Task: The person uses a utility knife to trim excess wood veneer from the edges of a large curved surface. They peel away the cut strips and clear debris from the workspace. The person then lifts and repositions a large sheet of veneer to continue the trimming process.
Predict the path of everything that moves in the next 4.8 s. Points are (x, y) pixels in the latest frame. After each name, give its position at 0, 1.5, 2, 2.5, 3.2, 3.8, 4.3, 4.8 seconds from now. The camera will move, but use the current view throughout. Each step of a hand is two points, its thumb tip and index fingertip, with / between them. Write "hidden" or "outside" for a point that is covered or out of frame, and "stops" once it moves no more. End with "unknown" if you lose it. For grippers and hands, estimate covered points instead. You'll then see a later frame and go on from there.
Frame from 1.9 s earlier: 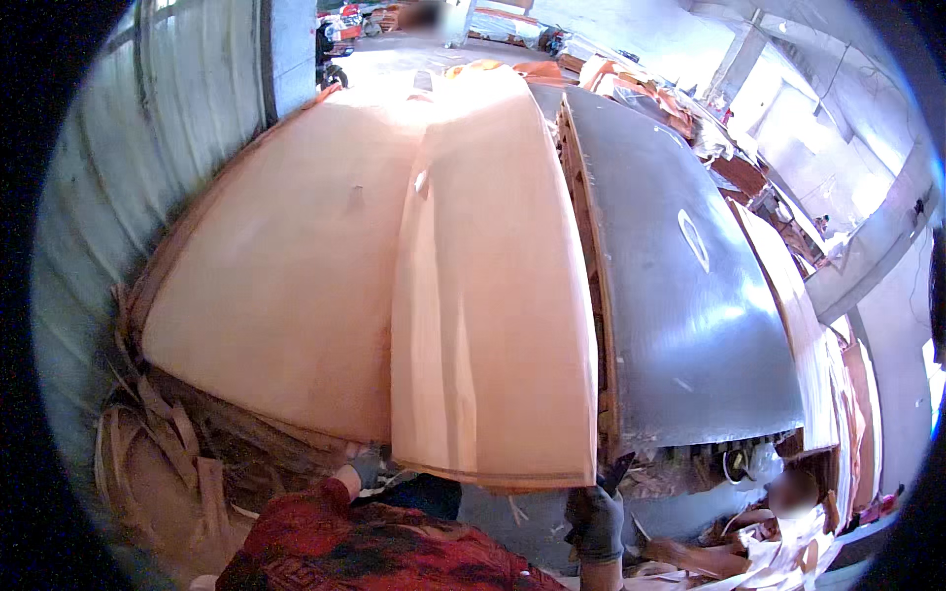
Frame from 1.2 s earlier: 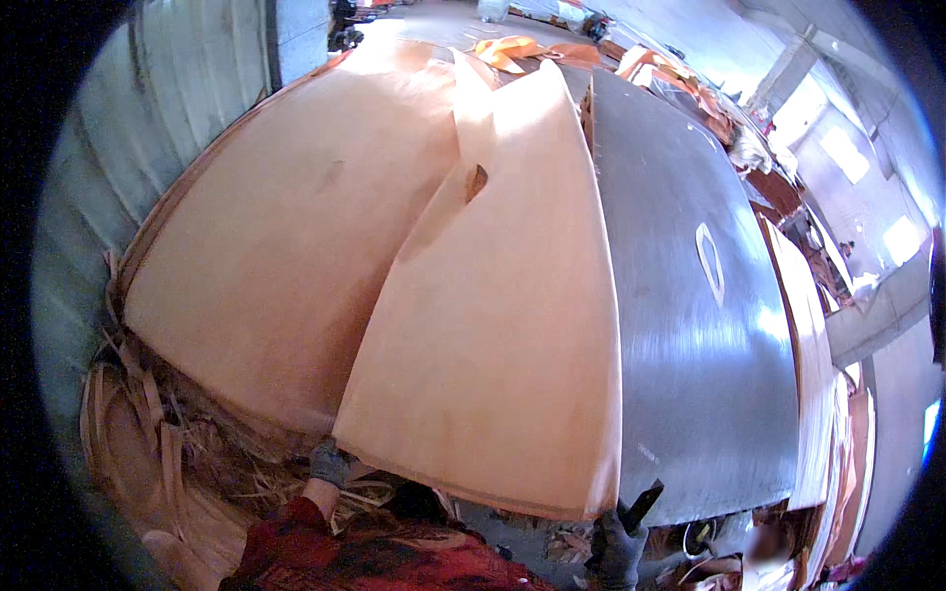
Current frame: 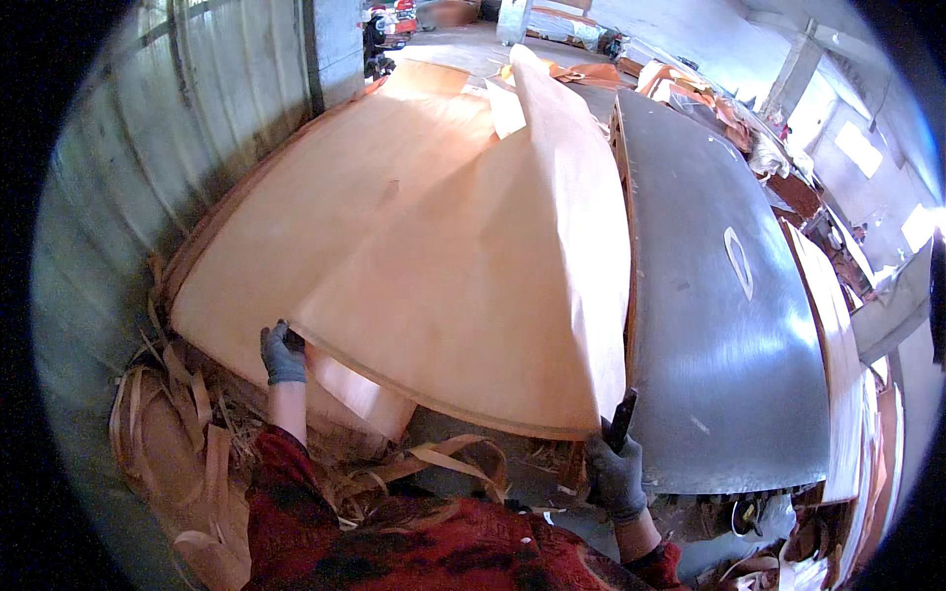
black utility knife: (621, 420) (600, 317) (659, 355) (669, 341) (687, 276) (631, 146) (621, 128) (602, 97)
large split wood veneer sheet with a knot hole: (480, 251) (392, 233) (437, 219) (389, 215) stops
left hand: (281, 317)/(275, 321) (276, 417)/(283, 416) (342, 381)/(343, 383) (408, 336)/(408, 332) (464, 196)/(462, 199) (461, 214)/(453, 215) (504, 119)/(499, 123) (515, 128)/(505, 135)
right hand: (592, 435)/(587, 421) (597, 321)/(602, 311) (665, 369)/(672, 356) (666, 345)/(673, 343) (679, 277)/(680, 281) (627, 146)/(627, 148) (618, 129)/(618, 130) (599, 97)/(599, 98)

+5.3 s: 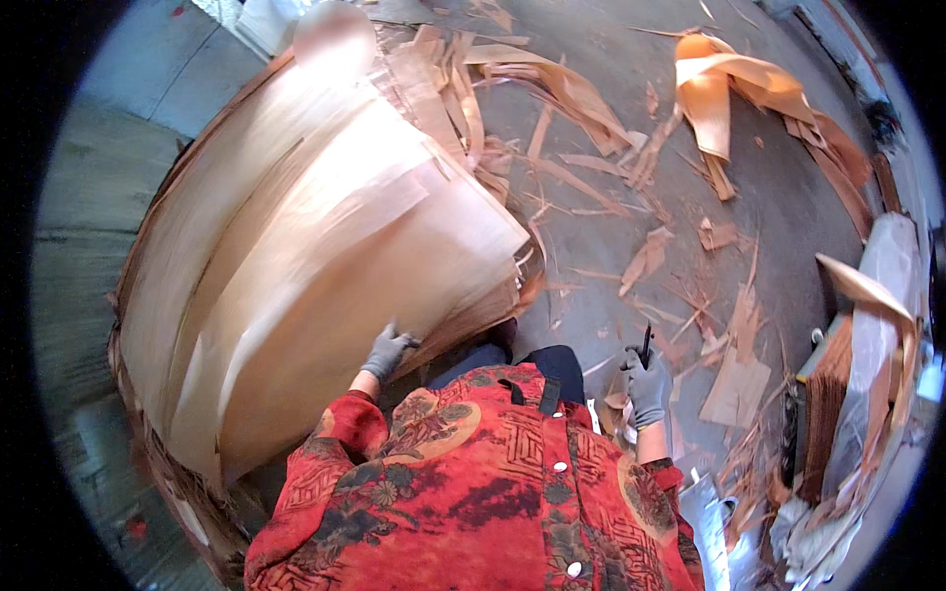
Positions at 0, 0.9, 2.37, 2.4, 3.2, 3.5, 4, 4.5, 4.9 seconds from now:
black utility knife: (646, 349) (530, 189) (419, 162) (417, 162) (419, 148) (399, 148) (374, 126) (375, 127) (389, 125)
large split wood veneer sheet with a knot hole: (296, 251) (296, 251) (311, 151) (313, 148) (305, 142) (302, 146) (310, 125) (302, 132) (303, 136)
left hand: (407, 333)/(388, 314) (513, 361)/(510, 357) (446, 204)/(429, 203) (448, 206)/(431, 209) (370, 206)/(365, 212) (366, 202)/(361, 209) (425, 191)/(401, 195) (320, 150)/(321, 165) (294, 153)/(306, 165)
right hand: (630, 353)/(628, 349) (530, 205)/(528, 206) (425, 166)/(428, 166) (423, 167)/(426, 165) (412, 153)/(407, 160) (387, 151)/(383, 161) (371, 134)/(363, 124) (367, 130)/(359, 140) (379, 132)/(370, 137)

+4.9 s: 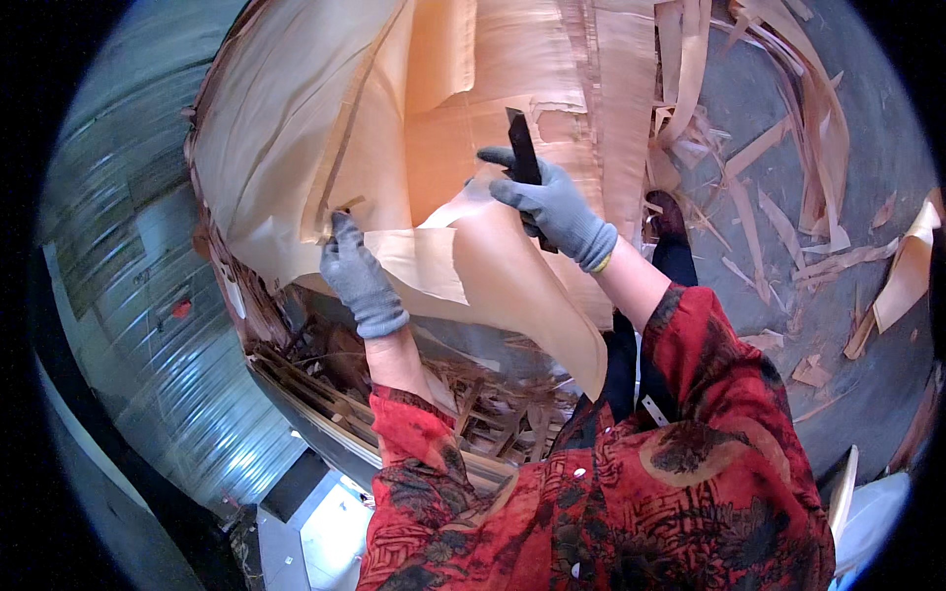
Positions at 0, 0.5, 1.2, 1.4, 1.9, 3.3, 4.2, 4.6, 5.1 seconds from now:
black utility knife: (525, 160) (575, 152) (579, 145) (551, 146) (548, 127) (536, 374) (554, 278) (513, 220) (551, 175)
large split wood veneer sheet with a knot hole: (347, 170) (351, 179) (362, 189) (361, 180) (360, 178) (333, 246) (312, 305) (354, 268) (352, 276)
left hand: (331, 211)/(356, 224) (330, 234)/(344, 229) (325, 259)/(349, 275) (330, 263)/(344, 256) (326, 275)/(342, 267) (243, 294)/(241, 293) (392, 223)/(354, 207) (512, 360)/(530, 348) (532, 365)/(532, 349)
right hand: (495, 187)/(484, 165) (560, 177)/(550, 152) (577, 148)/(565, 128) (574, 130)/(560, 132) (561, 122)/(570, 119) (549, 380)/(547, 366) (541, 295)/(545, 292) (508, 253)/(519, 259) (540, 186)/(555, 192)

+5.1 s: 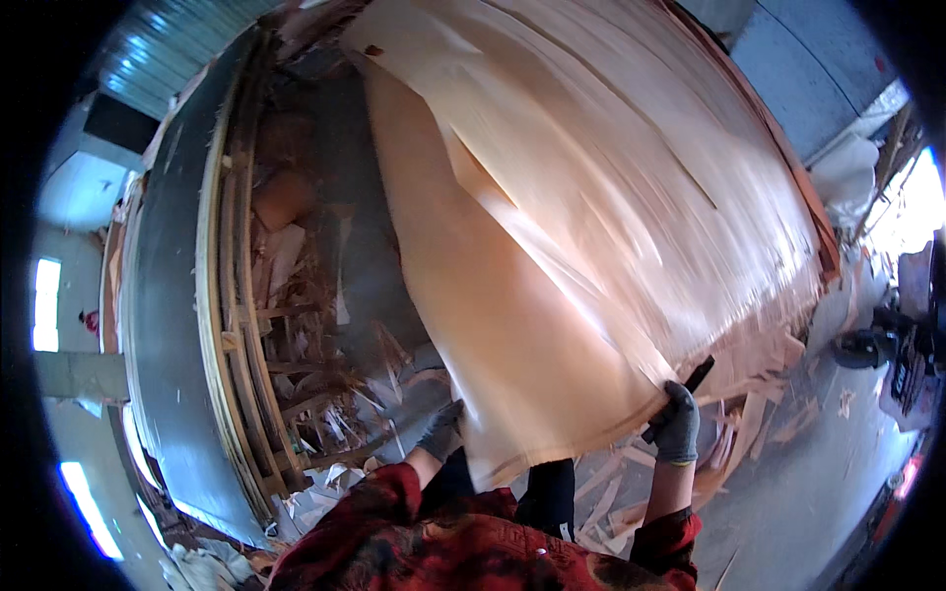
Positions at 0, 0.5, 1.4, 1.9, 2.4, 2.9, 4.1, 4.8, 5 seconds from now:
black utility knife: (684, 392) (683, 381) (646, 449) (632, 425) (662, 531) (536, 321) (369, 75) (350, 14) (337, 12)
large split wood veneer sheet with a knot hole: (532, 214) (552, 175) (660, 259) (568, 230) (529, 82) stops
left hand: (457, 403)/(469, 393) (500, 293)/(505, 283) (746, 178)/(743, 195) (617, 359)/(624, 323) (347, 385)/(330, 347) (207, 386)/(192, 390) (190, 171)/(177, 167) (208, 110)/(196, 105) (216, 91)/(205, 90)
right hand: (672, 385)/(674, 396) (669, 378)/(668, 385) (640, 444)/(631, 437) (622, 417)/(615, 413) (661, 511)/(647, 500) (524, 309)/(514, 330) (363, 79)/(362, 95) (344, 18)/(346, 25) (331, 17)/(334, 23)

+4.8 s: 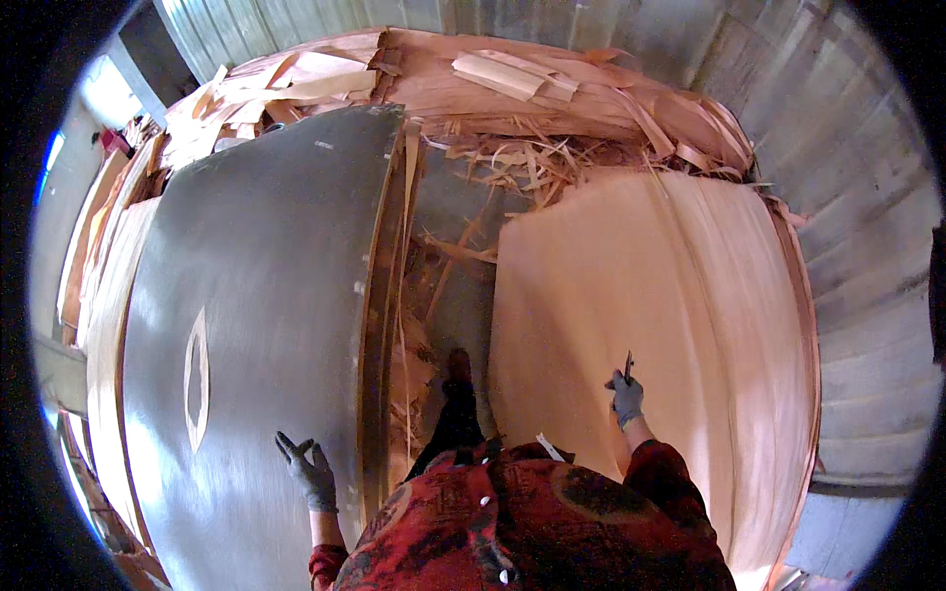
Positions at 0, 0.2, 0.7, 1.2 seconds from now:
black utility knife: (628, 368) (604, 322) (622, 299) (590, 181)
left hand: (309, 446)/(275, 432) (308, 354)/(276, 334) (350, 192)/(321, 167) (354, 176)/(337, 166)
right hand: (617, 370)/(612, 383) (591, 323)/(588, 338) (613, 300)/(606, 313) (581, 182)/(582, 194)

